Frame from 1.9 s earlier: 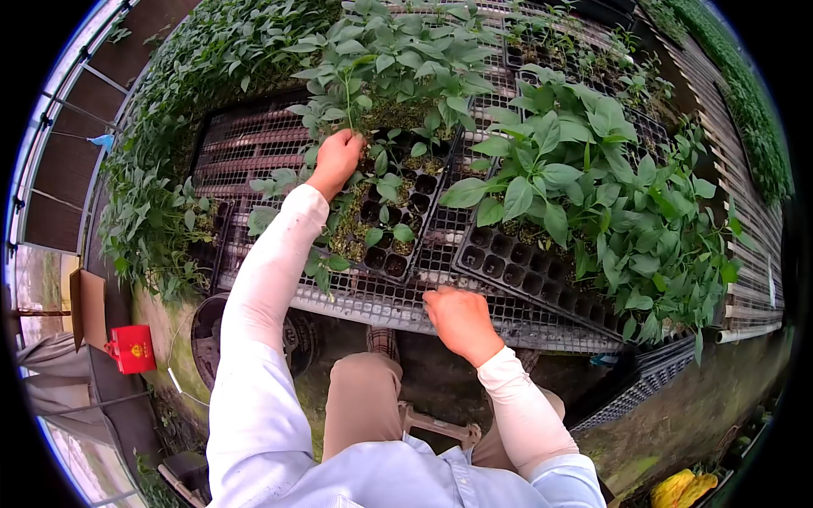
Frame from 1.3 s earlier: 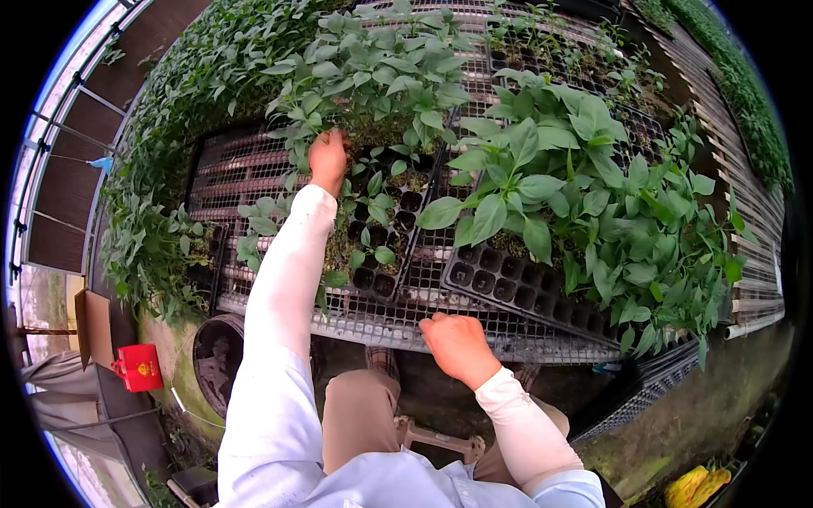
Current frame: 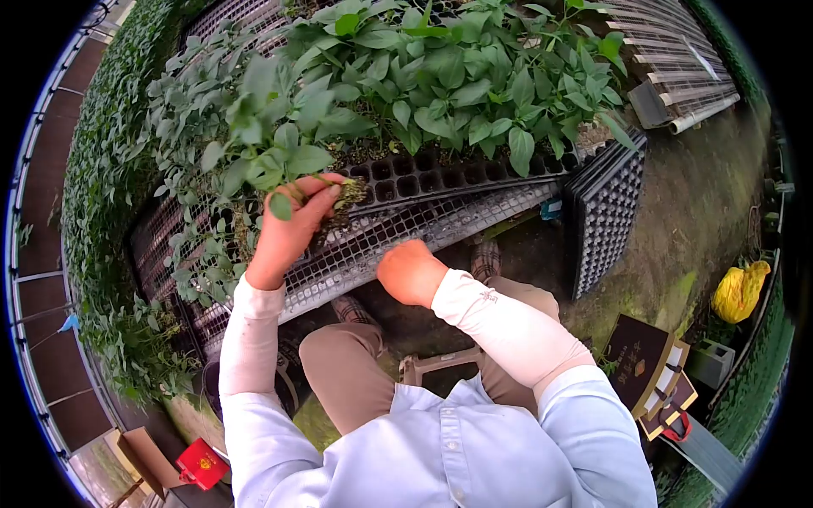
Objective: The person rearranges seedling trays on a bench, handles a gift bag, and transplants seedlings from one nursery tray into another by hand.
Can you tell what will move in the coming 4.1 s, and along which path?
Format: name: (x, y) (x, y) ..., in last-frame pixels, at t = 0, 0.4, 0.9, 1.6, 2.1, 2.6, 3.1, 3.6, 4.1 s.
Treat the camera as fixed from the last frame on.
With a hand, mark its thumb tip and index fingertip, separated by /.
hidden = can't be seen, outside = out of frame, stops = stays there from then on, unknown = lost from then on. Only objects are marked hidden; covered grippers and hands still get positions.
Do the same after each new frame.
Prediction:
leafy seedling with soil plug: (280, 155) (414, 118) (413, 118) (406, 131) (401, 138) (414, 134) stops
leafy seedling with soil plug: hidden hidden hidden hidden hidden hidden (248, 103) (238, 90) (200, 146)
left hand: (333, 190)/(339, 184) (422, 159)/(414, 153) (405, 156)/(404, 152) (385, 163)/(385, 157) (388, 168)/(383, 151) (382, 174)/(376, 165) (271, 123)/(260, 122) (263, 108)/(259, 111) (254, 135)/(258, 138)
right hand: (395, 280)/(395, 278) (420, 272)/(415, 268) (445, 191)/(430, 167) (436, 183)/(426, 168) (429, 201)/(422, 195) (402, 201)/(397, 197) (370, 215)/(368, 206) (369, 213)/(371, 207) (381, 216)/(384, 207)

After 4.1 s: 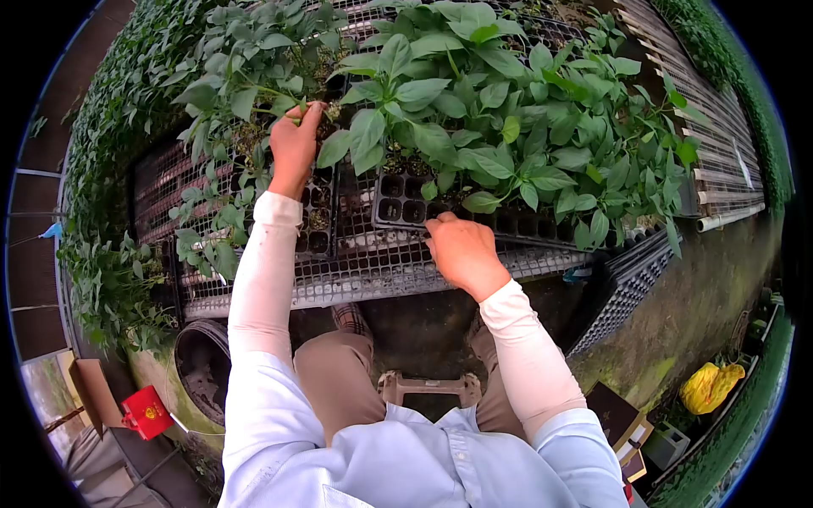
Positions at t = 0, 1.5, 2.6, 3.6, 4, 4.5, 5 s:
leafy seedling with soil plug: (254, 97) (400, 160) (411, 160) stops
leafy seedling with soil plug: hidden hidden (271, 59) (227, 56) (260, 114) (368, 171) (345, 194)
left hand: (319, 106)/(320, 110) (390, 187)/(392, 176) (298, 81)/(306, 80) (254, 79)/(249, 82) (312, 164)/(318, 159) (380, 209)/(378, 203) (385, 230)/(392, 237)
right hand: (434, 244)/(439, 234) (431, 229)/(419, 204) (419, 228)/(419, 198) (425, 235)/(425, 207) (448, 246)/(442, 237) (444, 256)/(446, 238) (463, 248)/(456, 240)

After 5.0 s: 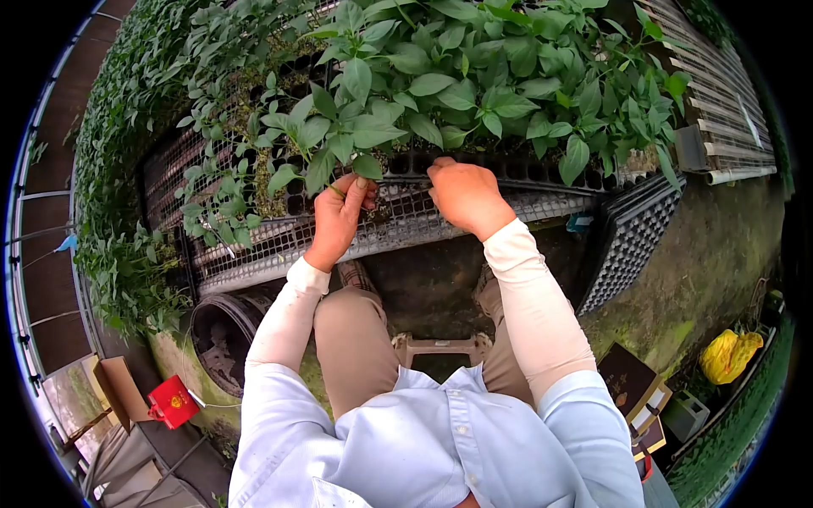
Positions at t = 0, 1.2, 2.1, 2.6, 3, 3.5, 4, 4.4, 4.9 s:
black nursery tray with sparse seedlings: (260, 124) (260, 124) (260, 124) (260, 124) (260, 124) (242, 135) (241, 133) (238, 139) (240, 126)
leafy seedling with soil plug: (323, 147) (357, 153) (379, 136) (353, 139) stops
left hand: (363, 177)/(374, 184) (390, 169)/(390, 161) (401, 165)/(401, 148) (373, 198)/(373, 164) (299, 241)/(302, 236) (255, 228)/(253, 226) (213, 231)/(206, 225) (204, 235)/(200, 231) (200, 222)/(197, 209)
right hand: (445, 190)/(438, 184) (438, 189)/(429, 180) (425, 191)/(407, 175) (413, 208)/(415, 201) (360, 220)/(357, 202) (291, 248)/(284, 221) (289, 232)/(286, 215) (297, 187)/(304, 174) (297, 108)/(298, 110)

